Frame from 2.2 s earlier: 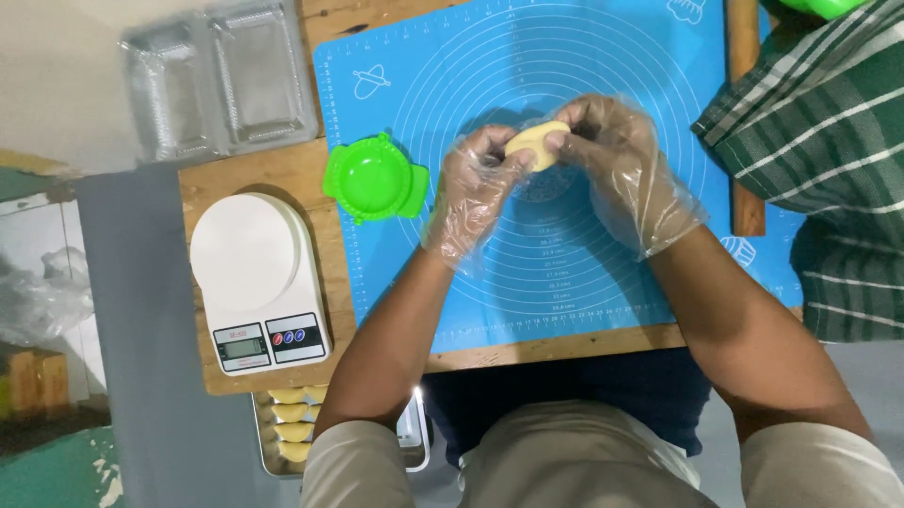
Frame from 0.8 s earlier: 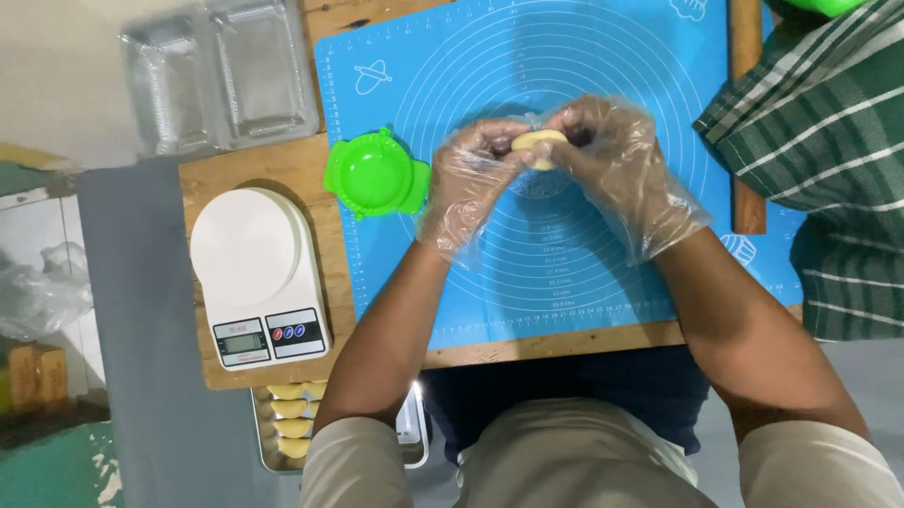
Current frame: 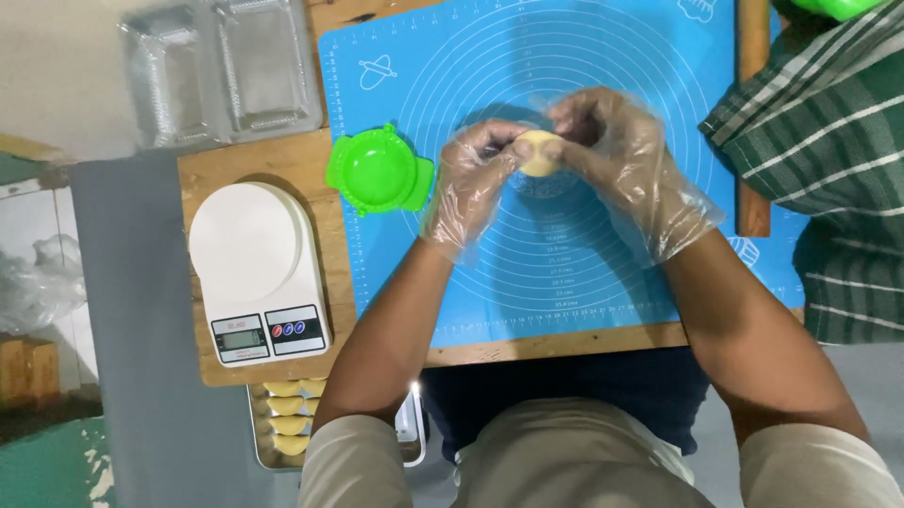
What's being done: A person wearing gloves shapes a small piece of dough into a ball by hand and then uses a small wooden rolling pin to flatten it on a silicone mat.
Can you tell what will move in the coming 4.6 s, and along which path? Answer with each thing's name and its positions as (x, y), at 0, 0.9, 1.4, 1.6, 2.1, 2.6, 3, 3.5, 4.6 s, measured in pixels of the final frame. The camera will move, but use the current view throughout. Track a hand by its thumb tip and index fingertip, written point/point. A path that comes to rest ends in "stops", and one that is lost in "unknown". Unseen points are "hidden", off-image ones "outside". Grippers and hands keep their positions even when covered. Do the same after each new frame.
small yellow dough piece: (538, 152) (538, 144) (543, 147) (546, 141) (541, 142) (539, 141) (535, 144) (539, 147) (524, 127)
left hand: (529, 144)/(533, 136) (545, 150)/(535, 135) (546, 149)/(528, 109) (544, 140)/(527, 120) (541, 134)/(530, 118) (550, 150)/(535, 124) (532, 133)/(530, 120) (541, 149)/(526, 107) (523, 136)/(509, 118)
right hand: (545, 146)/(551, 129) (544, 146)/(555, 133) (535, 139)/(547, 129) (537, 136)/(550, 123) (531, 127)/(547, 118) (537, 140)/(550, 129) (550, 125)/(548, 120) (544, 143)/(546, 129) (555, 125)/(566, 107)

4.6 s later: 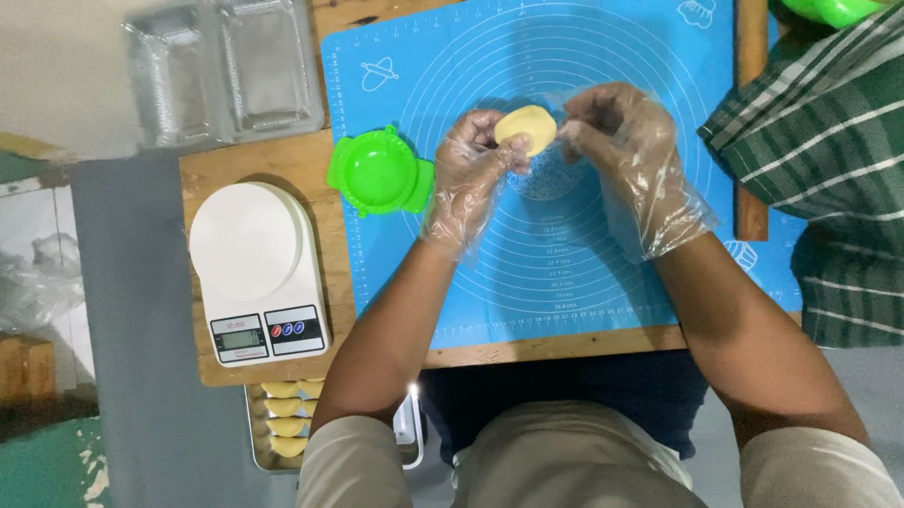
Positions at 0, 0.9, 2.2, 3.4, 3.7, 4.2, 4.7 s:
small yellow dough piece: (525, 130) (521, 129) (522, 131) (542, 138) stops
left hand: (525, 139)/(511, 121) (526, 138)/(508, 119) (521, 140)/(508, 121) (547, 149)/(528, 120) (538, 140)/(529, 120) (537, 137)/(526, 114) (556, 153)/(541, 137)
right hand: (557, 128)/(567, 110) (556, 129)/(560, 129) (550, 134)/(556, 139) (534, 132)/(549, 117) (537, 136)/(550, 121) (530, 146)/(544, 132) (530, 142)/(548, 130)

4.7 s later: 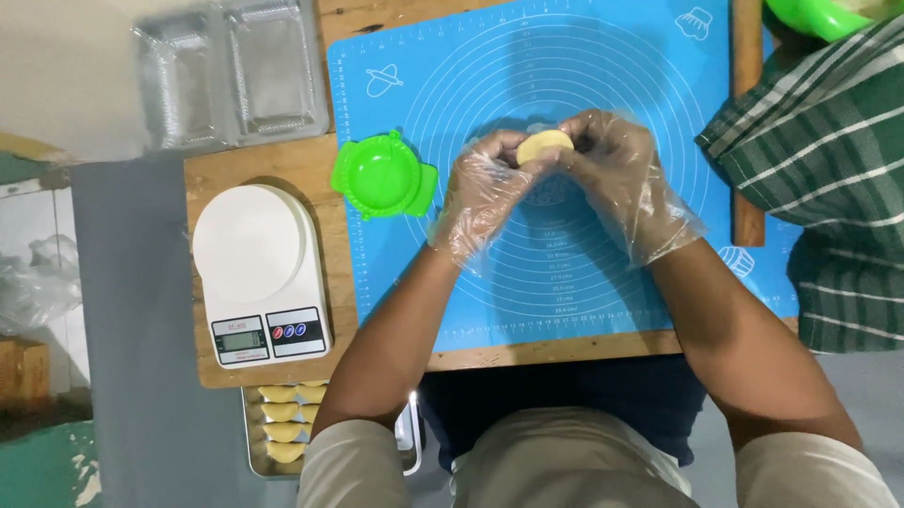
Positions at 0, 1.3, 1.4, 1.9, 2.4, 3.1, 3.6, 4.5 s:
left hand: (558, 160)/(543, 143) (553, 158)/(538, 127) (544, 154)/(529, 124) (538, 148)/(530, 131) (530, 144)/(517, 134) (538, 142)/(523, 125) (544, 151)/(533, 113) (531, 146)/(528, 140)
right hand: (533, 148)/(550, 137) (534, 146)/(547, 136) (537, 141)/(553, 136) (528, 148)/(542, 136) (527, 152)/(545, 135) (530, 148)/(544, 132) (546, 146)/(561, 115) (542, 141)/(555, 127)

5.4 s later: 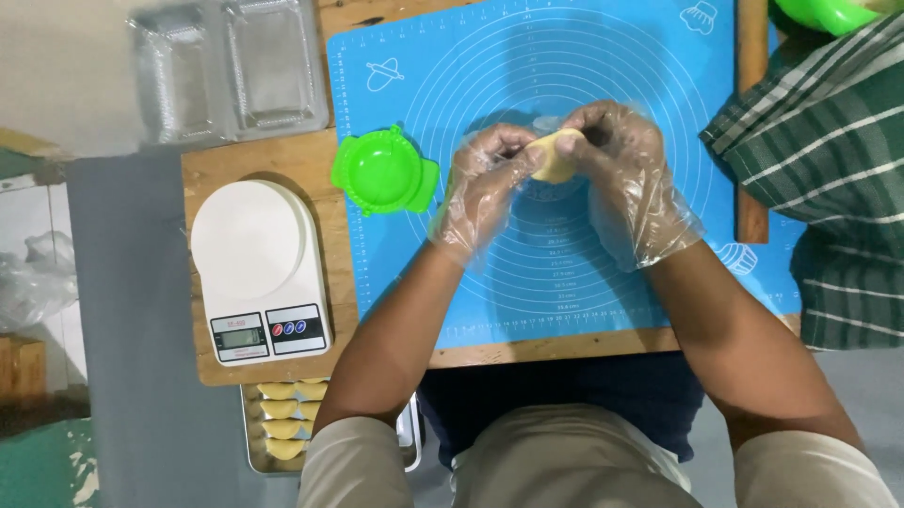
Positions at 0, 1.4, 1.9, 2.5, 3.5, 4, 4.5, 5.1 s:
left hand: (546, 146)/(541, 139) (531, 140)/(527, 136) (530, 138)/(527, 133) (531, 144)/(528, 139) (552, 152)/(547, 132) (530, 133)/(525, 126) (521, 142)/(527, 137) (539, 148)/(532, 123)
right hand: (548, 135)/(557, 129) (543, 142)/(561, 128) (545, 143)/(561, 131) (551, 143)/(571, 119) (557, 138)/(566, 134) (549, 145)/(556, 136) (558, 136)/(572, 113) (546, 149)/(560, 129)

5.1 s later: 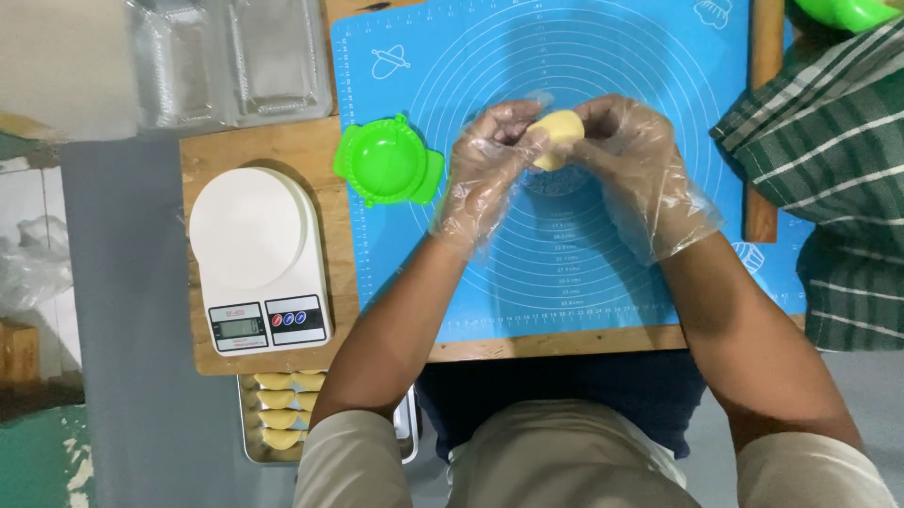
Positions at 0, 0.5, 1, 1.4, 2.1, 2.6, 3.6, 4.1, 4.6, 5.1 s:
left hand: (549, 140)/(542, 113) (567, 142)/(558, 124) (558, 151)/(557, 144) (534, 131)/(539, 132) (540, 132)/(534, 122) (541, 137)/(546, 129) (535, 126)/(531, 117) (549, 135)/(536, 113) (566, 142)/(553, 123) (552, 137)/(540, 124)
right hand: (556, 141)/(571, 121) (552, 139)/(559, 129) (580, 119)/(580, 124) (567, 130)/(579, 114) (559, 137)/(572, 116) (568, 130)/(570, 128) (543, 137)/(560, 109) (550, 132)/(569, 105) (549, 125)/(558, 118) (569, 118)/(573, 108)

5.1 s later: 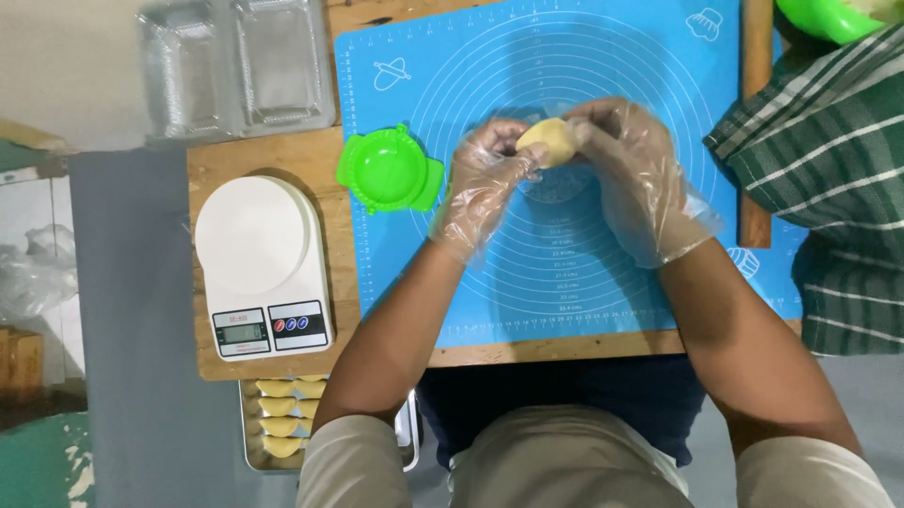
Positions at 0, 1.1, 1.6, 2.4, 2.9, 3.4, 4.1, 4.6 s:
small yellow dough piece: (547, 143) (551, 146) (548, 141) (550, 147) (549, 151) (548, 148) (559, 157) (555, 156)
left hand: (548, 146)/(536, 133) (536, 137)/(534, 130) (535, 145)/(532, 128) (544, 138)/(534, 125) (549, 138)/(540, 113) (545, 136)/(536, 119) (553, 148)/(547, 133) (551, 139)/(543, 142)
right hand: (563, 128)/(568, 118) (547, 136)/(557, 126) (555, 141)/(563, 124) (543, 153)/(556, 134) (544, 143)/(555, 129) (543, 150)/(556, 126) (577, 148)/(575, 136) (602, 115)/(607, 107)

